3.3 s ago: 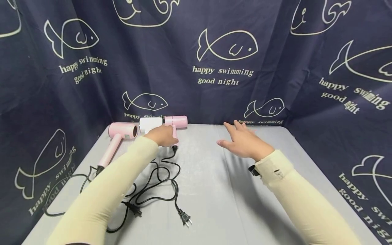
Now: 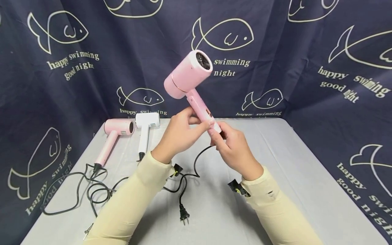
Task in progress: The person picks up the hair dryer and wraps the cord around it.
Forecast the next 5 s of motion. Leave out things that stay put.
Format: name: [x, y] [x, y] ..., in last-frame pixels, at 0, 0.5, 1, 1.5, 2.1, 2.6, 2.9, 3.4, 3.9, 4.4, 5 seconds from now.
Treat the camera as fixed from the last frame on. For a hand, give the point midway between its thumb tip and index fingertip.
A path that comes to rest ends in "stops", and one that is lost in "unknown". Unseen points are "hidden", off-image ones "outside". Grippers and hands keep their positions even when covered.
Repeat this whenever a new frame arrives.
pink hair dryer with black cord: [190, 87] [179, 99] [162, 112] [134, 102] [143, 104] [145, 108] [145, 109] [137, 104] [136, 103] [117, 100] [142, 106]
left hand: [212, 120] [164, 94] [166, 107] [141, 98] [148, 101] [152, 107] [152, 110] [144, 104] [141, 100] [127, 95] [147, 103]
right hand: [214, 133] [217, 134] [221, 127] [203, 146] [202, 151] [205, 110] [205, 108] [194, 132] [190, 147] [191, 160] [207, 153]

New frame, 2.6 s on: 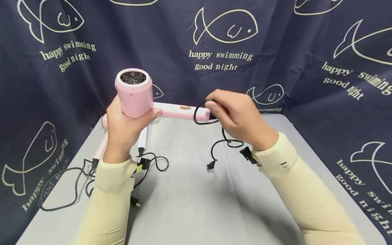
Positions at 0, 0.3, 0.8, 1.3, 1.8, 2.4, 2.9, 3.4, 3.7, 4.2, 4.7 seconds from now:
pink hair dryer with black cord: [147, 103] [146, 104] [138, 99] [137, 98] [118, 95] [144, 101] [156, 112] [156, 114] [154, 112] [147, 103] [150, 104]
left hand: [154, 103] [154, 105] [145, 99] [142, 95] [127, 89] [149, 98] [161, 109] [162, 113] [160, 111] [154, 103] [155, 101]
right hand: [210, 107] [209, 103] [197, 128] [193, 143] [194, 157] [212, 151] [232, 126] [226, 122] [216, 128] [197, 146] [194, 159]

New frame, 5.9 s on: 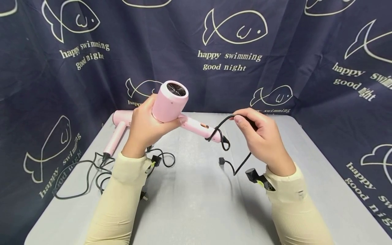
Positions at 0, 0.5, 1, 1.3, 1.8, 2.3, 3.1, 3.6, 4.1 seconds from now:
pink hair dryer with black cord: [175, 112] [170, 110] [165, 104] [151, 97] [148, 96] [167, 105] [173, 113] [162, 104] [150, 98]
left hand: [178, 112] [175, 110] [170, 103] [157, 95] [153, 93] [171, 103] [177, 110] [167, 103] [156, 96]
right hand: [237, 119] [229, 122] [211, 141] [202, 155] [212, 153] [231, 129] [230, 125] [210, 137] [199, 153]

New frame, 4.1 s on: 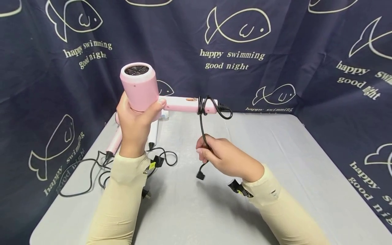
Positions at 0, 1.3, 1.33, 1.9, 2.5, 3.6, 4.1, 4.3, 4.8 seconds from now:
pink hair dryer with black cord: [153, 97] [175, 109] [175, 110] [178, 116] [174, 110] [159, 99] [166, 100] [177, 105] [183, 113]
left hand: [159, 94] [177, 108] [177, 108] [181, 115] [179, 106] [166, 95] [168, 98] [176, 103] [186, 110]
right hand: [202, 151] [226, 134] [227, 132] [231, 120] [219, 130] [209, 136] [216, 134] [223, 130] [233, 122]

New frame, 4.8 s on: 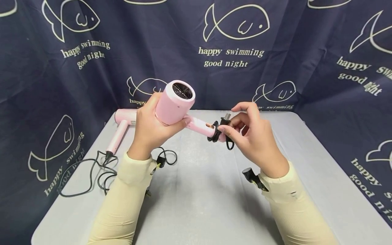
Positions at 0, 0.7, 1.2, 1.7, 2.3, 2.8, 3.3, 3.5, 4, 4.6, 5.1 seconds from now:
pink hair dryer with black cord: [181, 112] [180, 112] [185, 111] [243, 90] [274, 107] [279, 120] [278, 122] stops
left hand: [183, 109] [181, 110] [183, 109] [179, 104] [179, 106] [182, 108] [162, 100] [159, 99] [158, 101] [159, 106] [156, 122]
right hand: [231, 120] [209, 128] [210, 135] [254, 113] [278, 125] [287, 133] [289, 133] [294, 133] [299, 132] [306, 128] [306, 120]

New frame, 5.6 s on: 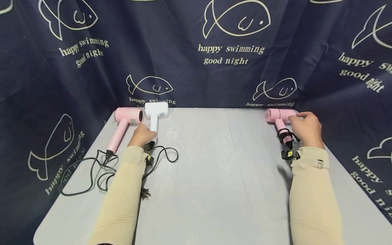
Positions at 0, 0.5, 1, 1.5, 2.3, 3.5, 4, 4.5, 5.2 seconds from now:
white hair dryer with black cord: [155, 115] [158, 102] [173, 68] [229, 78] [225, 91] [160, 97] [170, 105] [171, 117] [155, 104]
left hand: [154, 134] [159, 122] [175, 104] [212, 121] [190, 108] [152, 88] [164, 98] [166, 109] [149, 93]
right hand: [300, 114] [287, 106] [261, 109] [218, 118] [226, 119] [209, 134] [221, 135] [232, 126] [211, 135]

